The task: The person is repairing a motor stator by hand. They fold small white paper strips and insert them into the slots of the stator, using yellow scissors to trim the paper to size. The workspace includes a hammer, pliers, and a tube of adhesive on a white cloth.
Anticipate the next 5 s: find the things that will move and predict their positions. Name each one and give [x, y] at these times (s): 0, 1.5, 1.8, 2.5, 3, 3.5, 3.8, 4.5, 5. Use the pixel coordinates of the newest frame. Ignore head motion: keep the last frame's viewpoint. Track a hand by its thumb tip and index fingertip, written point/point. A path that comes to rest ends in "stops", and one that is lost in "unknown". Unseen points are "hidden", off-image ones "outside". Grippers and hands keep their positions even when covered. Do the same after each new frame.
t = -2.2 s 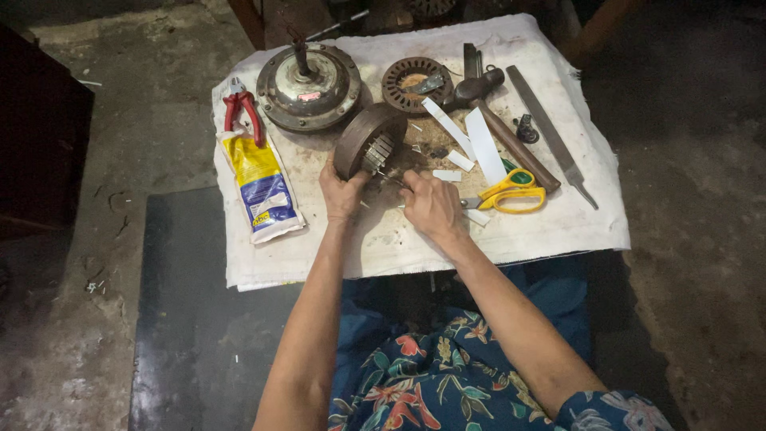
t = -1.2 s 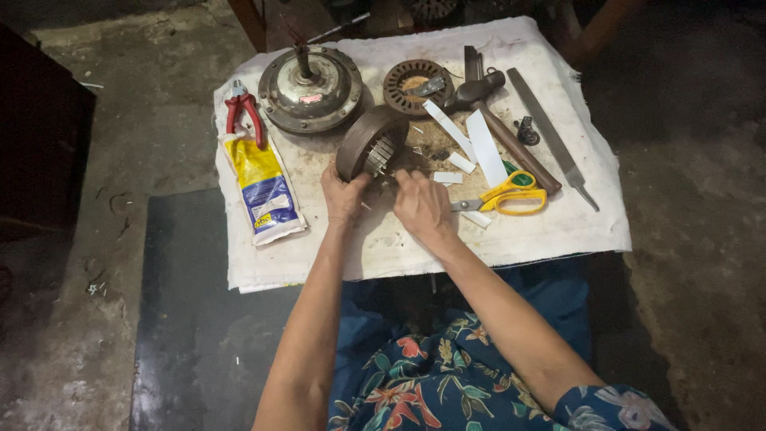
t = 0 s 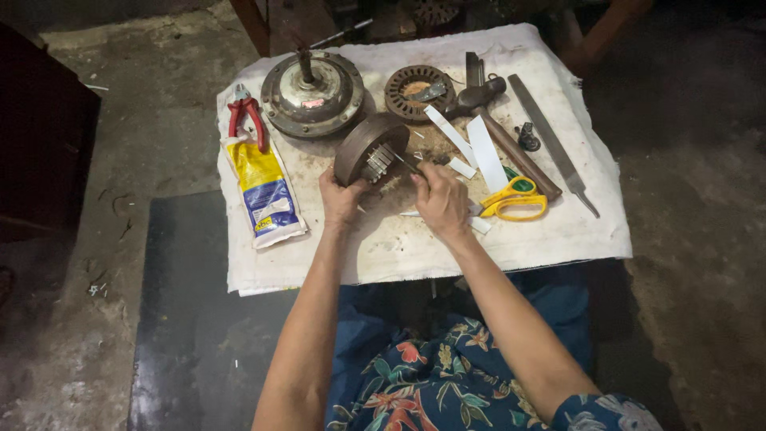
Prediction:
thin metal pick with brownish handle: [412, 168] [400, 175] [401, 176] [401, 172] [397, 181] [397, 187] [395, 189] [384, 185] [399, 183]
left hand: [365, 183]/[359, 162] [363, 180]/[355, 157] [365, 178]/[355, 151] [378, 189]/[354, 153] [380, 180]/[354, 150] [380, 180]/[356, 150] [378, 181]/[358, 151] [374, 181]/[356, 152] [375, 181]/[348, 146]
right hand: [418, 173]/[420, 167] [415, 185]/[412, 175] [414, 182]/[412, 178] [404, 175]/[411, 173] [408, 190]/[412, 187] [404, 197]/[411, 195] [402, 197]/[406, 194] [390, 200]/[391, 196] [412, 186]/[413, 192]

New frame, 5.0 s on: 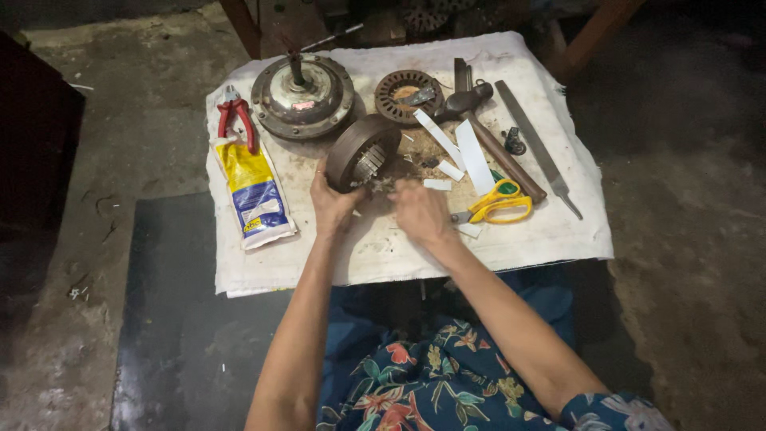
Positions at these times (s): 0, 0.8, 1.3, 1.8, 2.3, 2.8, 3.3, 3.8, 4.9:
dark ring stator with white slot liners: [363, 152] [372, 160] [371, 163] [370, 165] [366, 165] [360, 166] [369, 168] [363, 171] [356, 172]
thin metal pick with brownish handle: [390, 188] [430, 170] [418, 173] [406, 177] [396, 186] [391, 194] hidden hidden hidden
left hand: [367, 185]/[340, 151] [342, 142]/[366, 121] [359, 129]/[362, 112] [378, 153]/[375, 117] [382, 149]/[381, 124] [368, 143]/[363, 119] [378, 155]/[376, 127] [369, 156]/[363, 130] [363, 149]/[355, 126]
right hand: [403, 190]/[404, 197] [435, 176]/[439, 172] [413, 199]/[413, 196] [417, 189]/[414, 172] [407, 195]/[405, 182] [403, 203]/[400, 192] [408, 208]/[399, 195] [400, 192]/[396, 193] [397, 207]/[394, 196]

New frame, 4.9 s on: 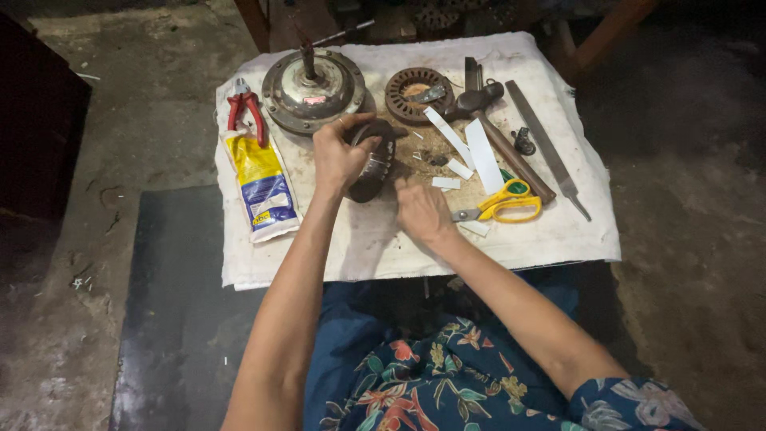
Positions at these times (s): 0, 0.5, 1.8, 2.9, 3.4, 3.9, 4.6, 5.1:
dark ring stator with white slot liners: [370, 160] [377, 158] [385, 151] [381, 144] stops
small white paper piece: [446, 182] [446, 182] [446, 182] [434, 177] [417, 181] [407, 188] stops
left hand: [376, 139]/[369, 115] [384, 141]/[378, 114] [399, 142]/[378, 129] [379, 169]/[347, 141] [369, 189]/[340, 179] [410, 193]/[407, 187] stops
right hand: [407, 199]/[404, 188] [414, 184]/[408, 182] [472, 152]/[460, 137] [434, 182]/[437, 175] [417, 181]/[416, 174] [410, 191]/[408, 189] stops

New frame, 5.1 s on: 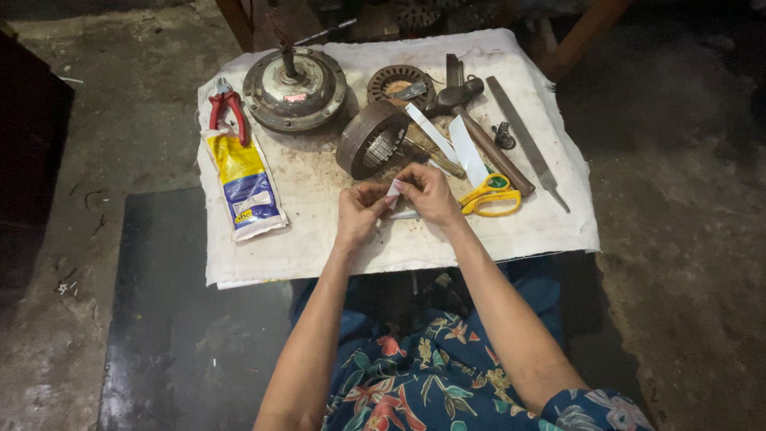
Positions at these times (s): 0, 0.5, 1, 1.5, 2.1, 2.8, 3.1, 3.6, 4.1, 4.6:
small white paper piece: hidden hidden hidden hidden hidden [417, 172] [403, 181] [391, 184] stops
left hand: [394, 196]/[394, 191] [392, 193]/[390, 196] [386, 193]/[386, 187] [387, 193]/[390, 190] [384, 188]/[386, 190] [382, 186]/[385, 185] [380, 186]/[384, 184] [383, 188]/[388, 188] stops
right hand: [396, 185]/[397, 185] [397, 185]/[393, 182] [441, 149]/[448, 141] [432, 145]/[445, 131] [430, 172]/[437, 159] [421, 172]/[422, 170] [405, 186]/[407, 175] [390, 193]/[394, 182] stops

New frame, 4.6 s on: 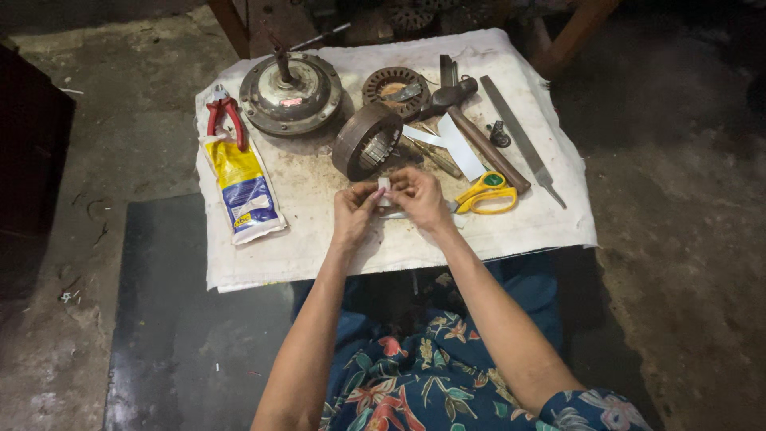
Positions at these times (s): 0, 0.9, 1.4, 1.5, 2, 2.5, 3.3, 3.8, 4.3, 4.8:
yellow-handled scissors: [464, 201] [464, 201] [464, 201] [464, 201] [464, 201] [464, 201] [453, 190] [429, 196] [397, 207] [394, 207]
small white paper piece: [384, 187] [385, 187] [386, 185] [387, 186] [390, 185] [378, 185] [372, 183] [353, 186] [332, 190] [318, 181]
left hand: [382, 191]/[386, 189] [382, 191]/[385, 187] [382, 191]/[384, 187] [383, 191]/[384, 189] [371, 192]/[367, 180] [380, 190]/[380, 195] [371, 188]/[370, 191] [353, 189]/[357, 190] [329, 185]/[337, 193] [307, 177]/[324, 188]
right hand: [387, 195]/[389, 181] [388, 200]/[386, 174] [386, 198]/[391, 190] [386, 197]/[392, 190] [389, 190]/[393, 183] [391, 198]/[383, 189] [420, 196]/[420, 185] [378, 194]/[379, 187] [399, 207]/[396, 195] [421, 228]/[404, 195]

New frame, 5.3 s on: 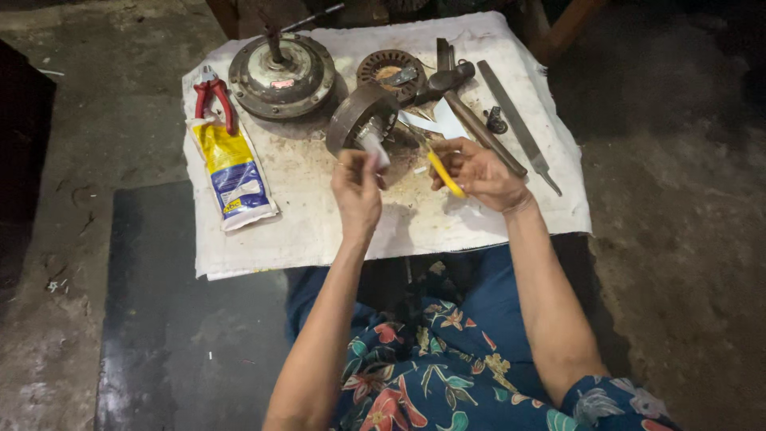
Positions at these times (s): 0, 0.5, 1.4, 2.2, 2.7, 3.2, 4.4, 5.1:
yellow-handled scissors: [433, 158] [426, 181] [426, 195] stops
small white paper piece: [375, 150] [393, 161] [397, 156] stops
left hand: [372, 155]/[371, 158] [393, 168]/[392, 165] [396, 167]/[395, 158] [398, 166]/[395, 158] [399, 166]/[397, 156] [400, 166]/[398, 157] [402, 160]/[405, 159] [403, 163]/[405, 162]
right hand: [460, 190]/[435, 146] [423, 220]/[435, 178] [415, 242]/[441, 198] [420, 242]/[444, 199] stops

